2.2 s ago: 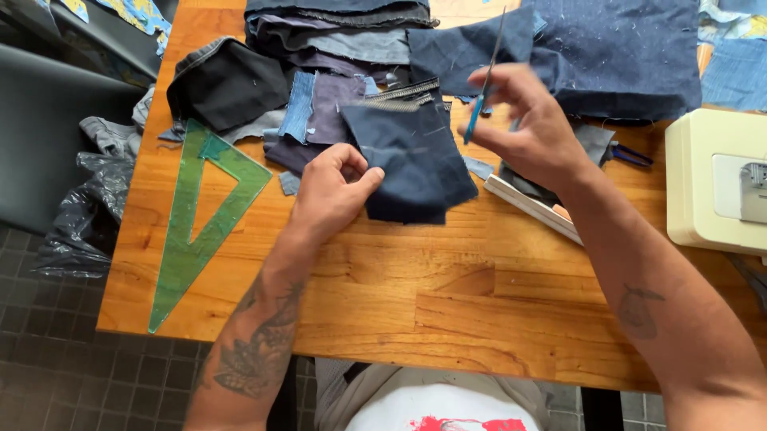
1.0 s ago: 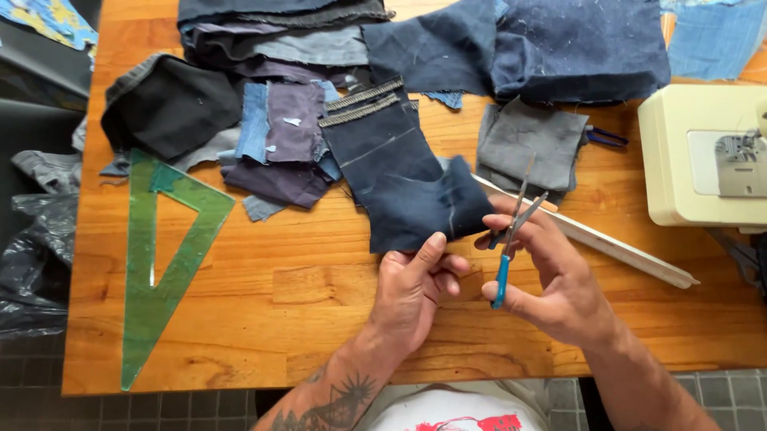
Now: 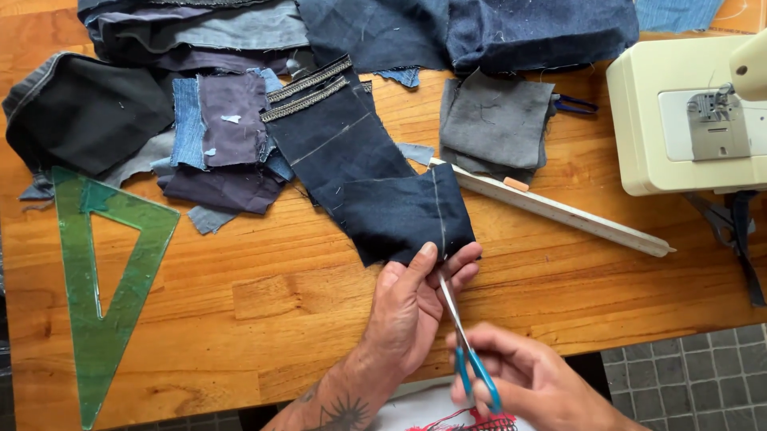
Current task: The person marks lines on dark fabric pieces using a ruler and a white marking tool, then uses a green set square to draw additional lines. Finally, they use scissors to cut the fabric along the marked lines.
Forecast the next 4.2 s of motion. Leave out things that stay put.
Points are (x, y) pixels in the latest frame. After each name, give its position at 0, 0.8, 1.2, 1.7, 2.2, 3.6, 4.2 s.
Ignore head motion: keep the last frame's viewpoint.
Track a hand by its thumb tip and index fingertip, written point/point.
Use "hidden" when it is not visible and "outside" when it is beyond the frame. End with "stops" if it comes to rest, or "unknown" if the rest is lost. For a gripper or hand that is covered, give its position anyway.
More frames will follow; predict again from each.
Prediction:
blue-handled scissors: (463, 339) (462, 302) (461, 302) (460, 301) (464, 301) (477, 282) (481, 272)
plain navy fabric square: (407, 218) (410, 222) (411, 224) (413, 225) (415, 225) (423, 233) (426, 234)
left hand: (433, 245)/(442, 261) (442, 258)/(471, 263) (441, 260)/(471, 269) (441, 258)/(473, 268) (445, 259)/(477, 268) (455, 273)/(485, 289) (459, 278)/(470, 302)
right hand: (473, 387)/(448, 346) (473, 348)/(444, 308) (472, 349)/(444, 312) (467, 347)/(444, 307) (470, 350)/(448, 309) (488, 328)/(465, 285) (488, 321)/(469, 276)

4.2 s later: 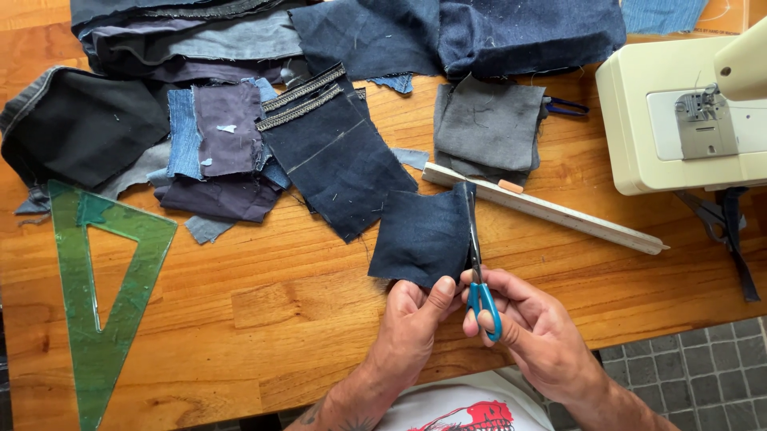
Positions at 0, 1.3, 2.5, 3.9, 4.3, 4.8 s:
blue-handled scissors: (477, 273) (491, 231) (464, 309) (461, 263) (436, 270) (483, 227)
plain navy fabric square: (422, 237) (431, 235) (351, 191) (255, 281) stops
navy fabric piece with chalk line: (336, 163) (336, 163) (336, 163) (318, 257) (339, 340) (375, 252)
triangular blue denim scrap: hidden hidden (425, 295) (467, 231) stops
left hand: (456, 279)/(467, 304) (460, 282)/(486, 284) (319, 234)/(340, 217) (284, 261)/(326, 225) (300, 289)/(350, 285) (267, 222)/(375, 196)
right hand: (485, 322)/(466, 278) (497, 274)/(480, 239) (465, 343)/(454, 303) (477, 316)/(447, 263) (490, 300)/(431, 282) (515, 285)/(460, 241)

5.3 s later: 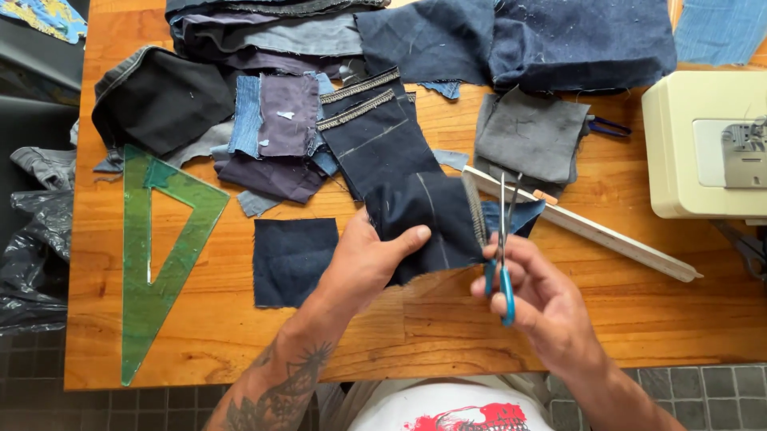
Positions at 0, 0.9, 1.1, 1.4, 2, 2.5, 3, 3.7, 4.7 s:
blue-handled scissors: (502, 251) (455, 317) (454, 312) (454, 311) (454, 315) (454, 312) (455, 310) (455, 315) (457, 320)
navy fabric piece with chalk line: (425, 225) (419, 232) (418, 232) (418, 232) (421, 228) (426, 233) (433, 240) (428, 248) (421, 252)
left hand: (427, 231)/(419, 210) (432, 266)/(396, 214) (430, 267)/(398, 215) (431, 268)/(399, 214) (430, 266)/(397, 214) (434, 269)/(401, 214) (440, 278)/(410, 219) (437, 287)/(411, 228) (428, 249)/(429, 240)
right hand: (497, 305)/(486, 257) (460, 345)/(438, 322) (465, 344)/(441, 324) (463, 345)/(441, 322) (465, 357)/(444, 326) (462, 353)/(442, 322) (465, 351)/(442, 320) (466, 360)/(448, 324) (461, 364)/(448, 327)

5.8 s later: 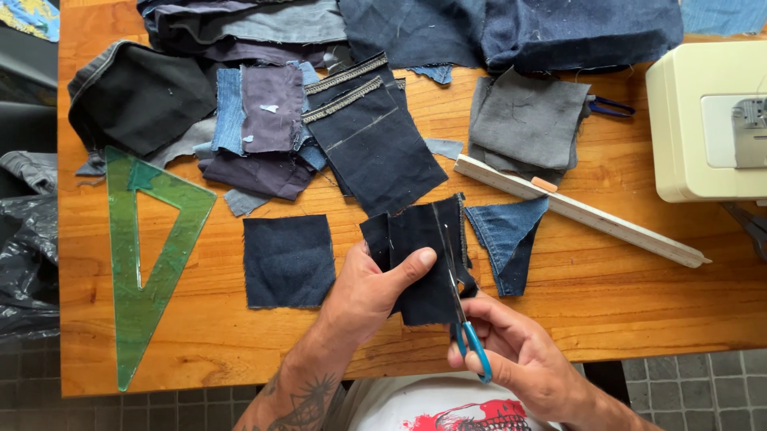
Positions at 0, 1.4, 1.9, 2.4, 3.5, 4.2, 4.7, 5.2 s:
blue-handled scissors: (460, 311) (460, 327) (465, 326) (473, 323) (471, 313) (466, 304) (466, 297) (527, 328)
navy fabric piece with chalk line: (417, 257) (414, 280) (420, 287) (427, 289) (437, 295) (440, 309) (438, 319) (470, 310)
left hand: (432, 254)/(438, 246) (430, 297)/(452, 256) (428, 300)/(451, 255) (435, 304)/(459, 259) (443, 316)/(468, 267) (443, 330)/(476, 274) (440, 339)/(483, 279) (477, 324)/(532, 263)
right hand: (472, 358)/(448, 314) (483, 389)/(453, 340) (482, 379)/(454, 334) (491, 374)/(464, 330) (485, 367)/(456, 315) (482, 355)/(449, 296) (481, 347)/(456, 295) (547, 394)/(514, 332)

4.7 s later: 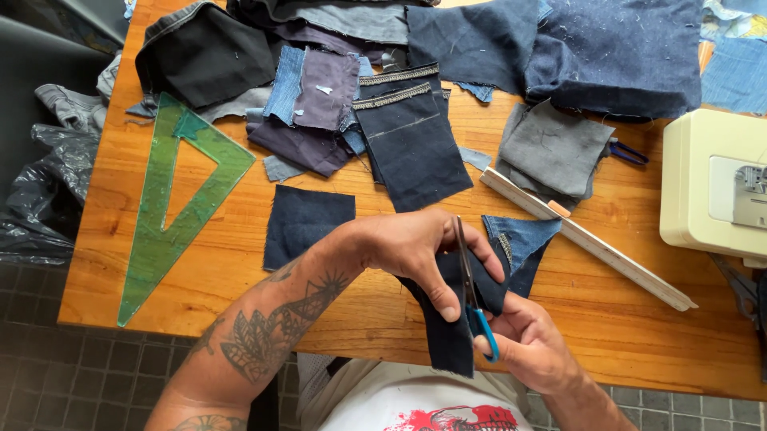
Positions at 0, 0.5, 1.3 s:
blue-handled scissors: (472, 297) (528, 330) (551, 300)
navy fabric piece with chalk line: (449, 305) (484, 298) (464, 318)
navy fabric strip with stitched hem: hidden (547, 275) (512, 282)
left hand: (451, 321)/(495, 279) (491, 310)/(547, 267) (467, 328)/(526, 268)
right hand: (480, 344)/(461, 295) (540, 391)/(513, 334) (555, 361)/(526, 298)

